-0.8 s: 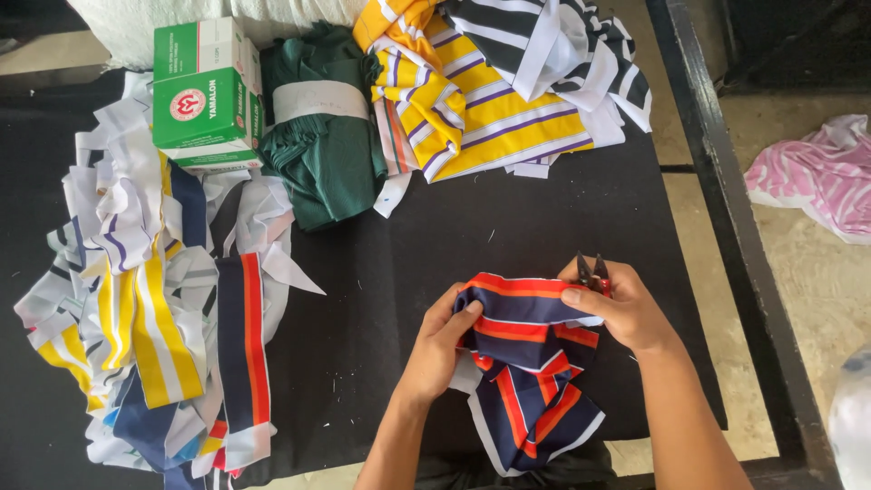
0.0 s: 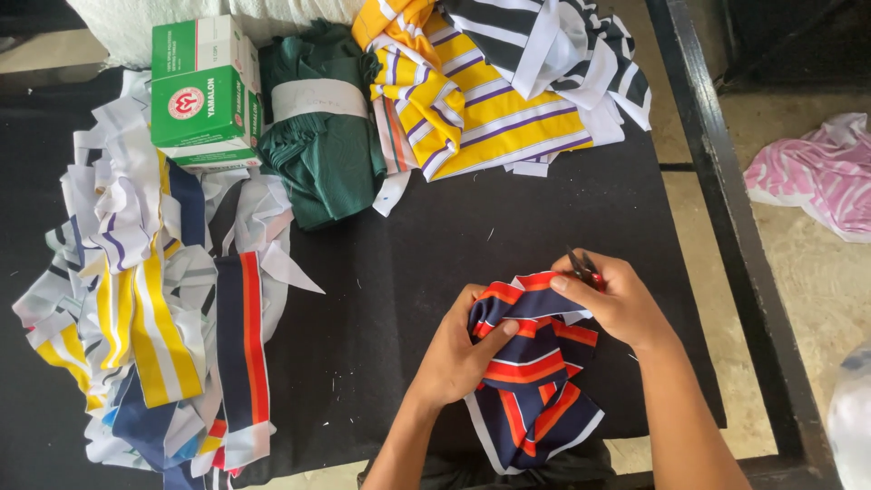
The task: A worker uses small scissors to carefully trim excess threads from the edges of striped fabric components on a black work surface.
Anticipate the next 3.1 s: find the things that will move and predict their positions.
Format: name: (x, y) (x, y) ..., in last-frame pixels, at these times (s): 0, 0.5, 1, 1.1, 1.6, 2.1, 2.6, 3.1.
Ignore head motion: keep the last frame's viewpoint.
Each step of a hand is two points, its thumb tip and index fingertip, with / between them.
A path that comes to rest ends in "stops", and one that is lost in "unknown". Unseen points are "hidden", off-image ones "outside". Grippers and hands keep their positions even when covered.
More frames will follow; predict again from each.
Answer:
small red and black thread scissors: (587, 272) (580, 288) (570, 314) (564, 322) (556, 317) (559, 315) stops
left hand: (514, 319)/(508, 305) (501, 305)/(515, 310) (516, 318)/(510, 301) (515, 315)/(509, 299) (518, 320)/(516, 300) (524, 324)/(520, 284) (526, 324)/(522, 282) (522, 323)/(521, 292)
right hand: (553, 281)/(557, 293) (559, 290)/(537, 274) (561, 316)/(545, 320) (554, 320)/(543, 324) (545, 320)/(541, 324) (539, 322)/(534, 326) (539, 318)/(536, 326) (537, 319)/(544, 327)

